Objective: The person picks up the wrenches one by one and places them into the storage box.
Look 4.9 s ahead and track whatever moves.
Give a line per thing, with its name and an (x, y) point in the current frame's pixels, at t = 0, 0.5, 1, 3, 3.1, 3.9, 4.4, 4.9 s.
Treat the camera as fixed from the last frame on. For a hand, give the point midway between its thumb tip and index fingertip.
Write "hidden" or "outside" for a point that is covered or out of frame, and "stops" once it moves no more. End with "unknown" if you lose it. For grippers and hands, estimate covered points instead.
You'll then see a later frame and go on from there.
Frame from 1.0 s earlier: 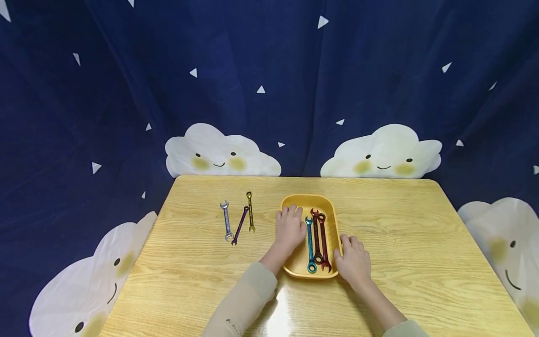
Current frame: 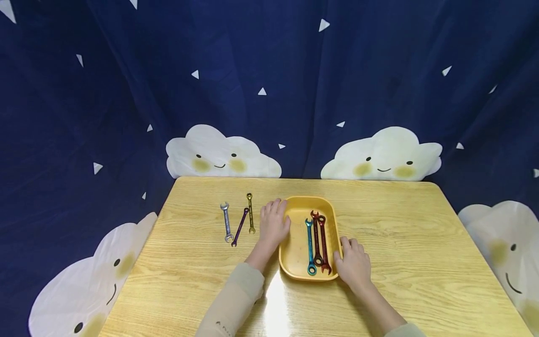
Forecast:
left hand: (290, 208) (278, 205) (262, 204) (231, 213) (231, 214) stops

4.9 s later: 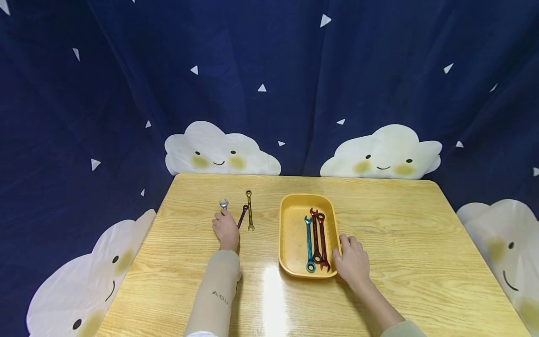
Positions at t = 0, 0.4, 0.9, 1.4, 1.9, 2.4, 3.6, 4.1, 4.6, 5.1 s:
silver open-end wrench: (226, 215) (226, 215) (226, 215) (223, 215) (225, 214) (224, 214) (231, 210) (241, 205) (253, 203) (263, 203)
left hand: (227, 215) (228, 216) (227, 215) (224, 212) (226, 214) (224, 213) (230, 208) (243, 201) (255, 199) (265, 199)

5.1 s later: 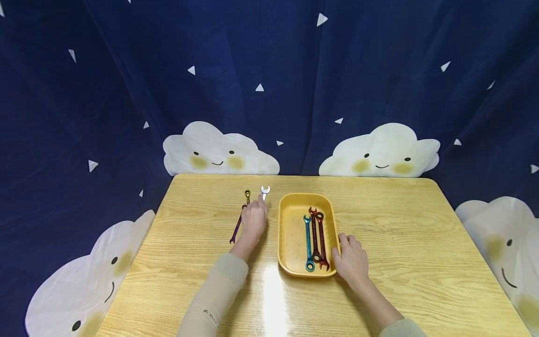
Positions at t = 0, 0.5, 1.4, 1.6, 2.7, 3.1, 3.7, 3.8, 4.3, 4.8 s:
silver open-end wrench: (262, 203) (272, 203) (291, 208) (295, 209) (299, 220) (299, 223) stops
left hand: (264, 199) (274, 200) (293, 205) (297, 206) (300, 215) (301, 217) stops

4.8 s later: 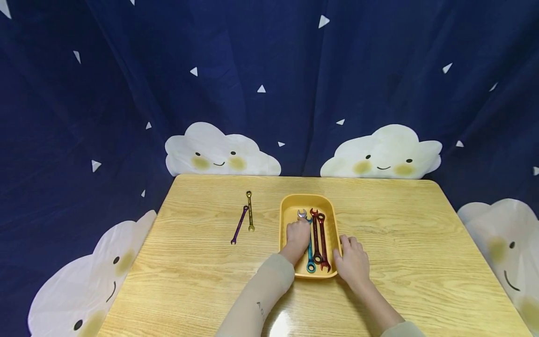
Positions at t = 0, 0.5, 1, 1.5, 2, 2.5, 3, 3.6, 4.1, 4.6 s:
left hand: (304, 221) (307, 220) (305, 218) (303, 219) (297, 217) (288, 210) (273, 207) (256, 207) (248, 209) (245, 213)

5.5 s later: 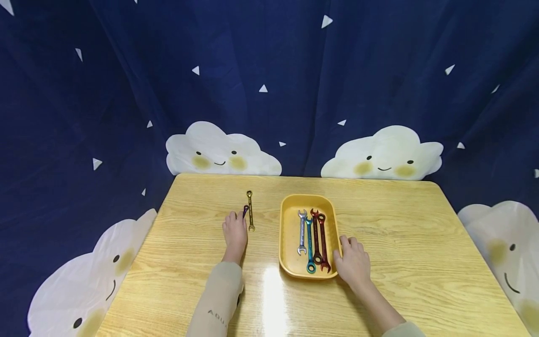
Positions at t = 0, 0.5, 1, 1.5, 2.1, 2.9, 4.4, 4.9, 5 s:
purple ratchet wrench: (242, 220) (242, 220) (242, 220) (242, 219) (242, 219) (242, 217) (261, 204) (268, 205) (270, 205)
left hand: (247, 215) (245, 219) (244, 219) (244, 217) (244, 218) (243, 216) (262, 203) (270, 203) (271, 203)

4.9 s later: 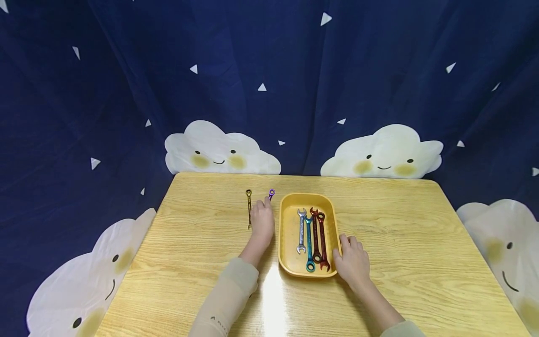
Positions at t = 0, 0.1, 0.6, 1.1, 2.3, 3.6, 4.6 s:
purple ratchet wrench: (267, 204) (269, 204) (280, 205) (285, 210) (295, 227) (294, 236) (294, 236)
left hand: (269, 202) (271, 203) (282, 203) (288, 208) (298, 228) (301, 238) (301, 238)

